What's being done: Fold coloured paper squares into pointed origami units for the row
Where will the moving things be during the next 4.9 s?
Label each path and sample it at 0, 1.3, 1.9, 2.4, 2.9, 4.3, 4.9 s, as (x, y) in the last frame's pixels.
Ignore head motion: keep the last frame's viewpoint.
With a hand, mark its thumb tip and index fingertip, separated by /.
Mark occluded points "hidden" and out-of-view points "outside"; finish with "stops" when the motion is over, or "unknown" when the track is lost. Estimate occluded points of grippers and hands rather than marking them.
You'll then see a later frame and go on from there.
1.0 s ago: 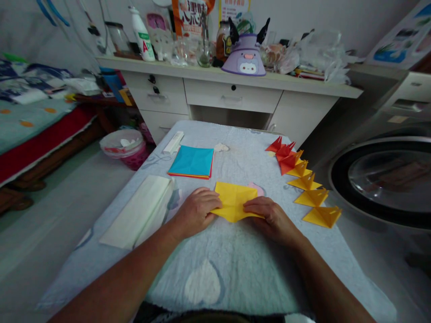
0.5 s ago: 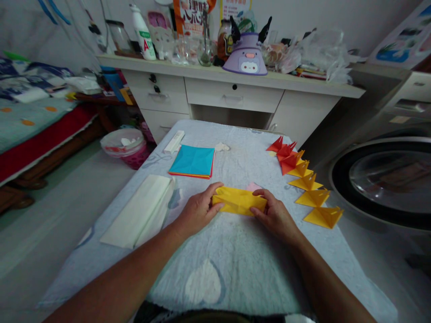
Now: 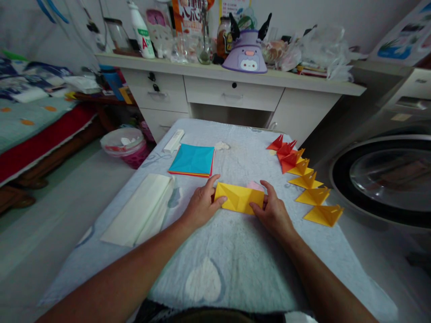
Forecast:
left hand: (224, 199)/(221, 176) (219, 202)/(226, 196) (230, 208)/(231, 208) (226, 208)/(224, 204) (218, 206)/(222, 188) (220, 206)/(216, 175) (218, 207)/(225, 207)
right hand: (253, 203)/(259, 183) (255, 202)/(260, 181) (239, 206)/(240, 202) (241, 209)/(248, 184) (257, 209)/(262, 180) (263, 193)/(264, 197) (267, 195)/(268, 193)

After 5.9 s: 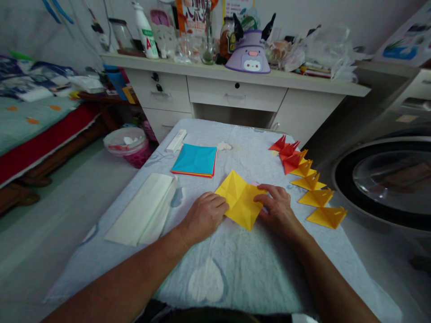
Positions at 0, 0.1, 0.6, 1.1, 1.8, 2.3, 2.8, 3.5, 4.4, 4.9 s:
yellow origami paper square: (239, 199) (239, 199) (238, 197) (237, 192) (238, 195) (243, 197) (246, 192) (240, 199) stops
left hand: (224, 211)/(229, 213) (224, 211)/(228, 213) (224, 208)/(231, 208) (220, 203)/(224, 202) (221, 203)/(225, 206) (223, 207)/(228, 211) (225, 198)/(222, 190) (224, 194)/(217, 179) stops
right hand: (258, 206)/(253, 201) (259, 205)/(253, 199) (257, 204)/(249, 203) (259, 201)/(254, 202) (261, 204)/(259, 205) (259, 203)/(255, 197) (260, 200)/(252, 193) (259, 202)/(261, 180) (262, 197)/(266, 178) (262, 197)/(265, 180)

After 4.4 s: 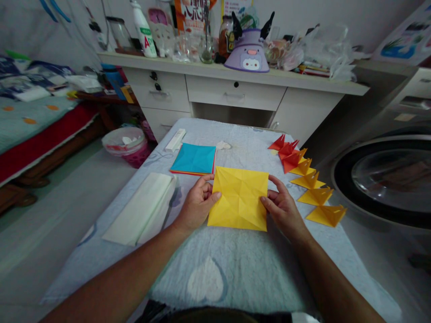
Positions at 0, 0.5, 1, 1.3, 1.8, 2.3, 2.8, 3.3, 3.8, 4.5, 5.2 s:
yellow origami paper square: (240, 197) (241, 197) (241, 197) (241, 198) (240, 197) (238, 195) (239, 188) (239, 193) (236, 199) (233, 208) (233, 201)
left hand: (223, 193)/(217, 179) (222, 192)/(218, 181) (220, 191)/(217, 180) (220, 191)/(218, 180) (221, 193)/(215, 174) (223, 198)/(223, 186) (219, 197)/(224, 189) (217, 194)/(222, 187) (218, 193)/(221, 184) (218, 196)/(222, 185) (221, 217)/(225, 217)
right hand: (261, 196)/(266, 177) (262, 196)/(265, 179) (262, 196)/(264, 179) (261, 197)/(264, 179) (261, 197)/(262, 184) (259, 201)/(257, 191) (261, 200)/(259, 193) (263, 199)/(260, 193) (262, 201)/(253, 187) (249, 214)/(234, 206) (250, 219)/(237, 211)

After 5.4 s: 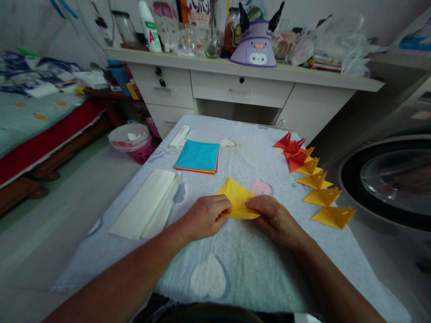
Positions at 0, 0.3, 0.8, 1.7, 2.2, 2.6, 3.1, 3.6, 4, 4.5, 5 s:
left hand: (221, 216)/(226, 218) (220, 217)/(226, 216) (224, 205)/(223, 207) (216, 203)/(228, 195) (218, 203)/(228, 198) (224, 207)/(231, 207) (228, 210)/(227, 200) (213, 211)/(217, 197) (201, 212)/(217, 202) (222, 209)/(227, 195) (218, 200)/(223, 196)
right hand: (256, 216)/(246, 208) (256, 212)/(250, 211) (255, 203)/(252, 204) (255, 200)/(255, 198) (256, 200)/(254, 200) (251, 202)/(246, 204) (239, 207)/(246, 196) (259, 205)/(261, 190) (269, 206)/(263, 189) (257, 205)/(256, 204) (260, 204)/(261, 180)

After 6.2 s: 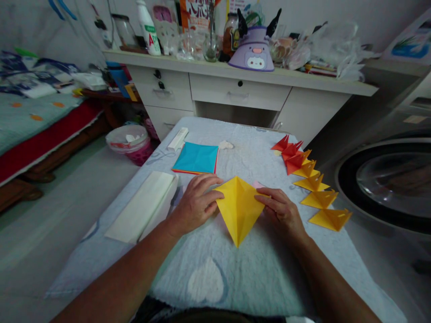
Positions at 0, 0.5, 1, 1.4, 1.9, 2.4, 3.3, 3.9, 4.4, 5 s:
yellow origami paper square: (238, 206) (237, 208) (237, 201) (238, 196) stops
left hand: (213, 200)/(223, 199) (223, 212)/(232, 211) (221, 208)/(226, 209) (220, 202)/(225, 196) (218, 199)/(224, 188) (218, 198)/(223, 189) (234, 224)/(238, 206) (236, 228)/(239, 206) (236, 229)/(241, 205) (217, 228)/(220, 210)
right hand: (265, 202)/(252, 198) (256, 208)/(246, 200) (254, 211)/(248, 209) (256, 201)/(252, 200) (254, 199)/(255, 189) (254, 197)/(255, 190) (260, 198)/(261, 191) (261, 197)/(263, 191) (244, 202)/(254, 184) (253, 201)/(262, 183)

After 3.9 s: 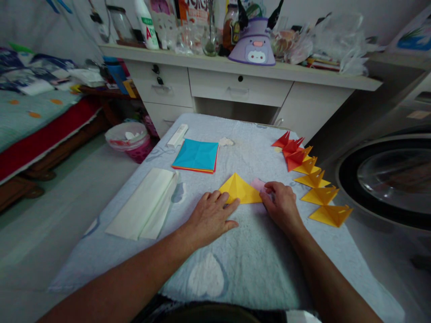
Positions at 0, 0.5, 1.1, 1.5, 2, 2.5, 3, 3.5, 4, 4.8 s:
yellow origami paper square: (238, 190) (237, 190) (236, 191) (236, 192) (238, 192) (238, 192) (250, 178) (244, 190) (241, 189) (238, 189)
left hand: (236, 224)/(239, 202) (237, 225)/(241, 202) (218, 225)/(221, 207) (209, 223)/(207, 209) (207, 217)/(201, 209) (217, 200)/(219, 201) (224, 185)/(223, 183) (224, 188)/(219, 176) (222, 189)/(222, 180) (221, 186)/(220, 180)
right hand: (261, 194)/(263, 188) (244, 199)/(254, 180) (254, 198)/(262, 179) (265, 197)/(268, 177) (273, 200)/(267, 179) (260, 203)/(258, 203) (273, 195)/(270, 186) (270, 190)/(272, 178) (268, 192)/(270, 179) (260, 201)/(250, 192)

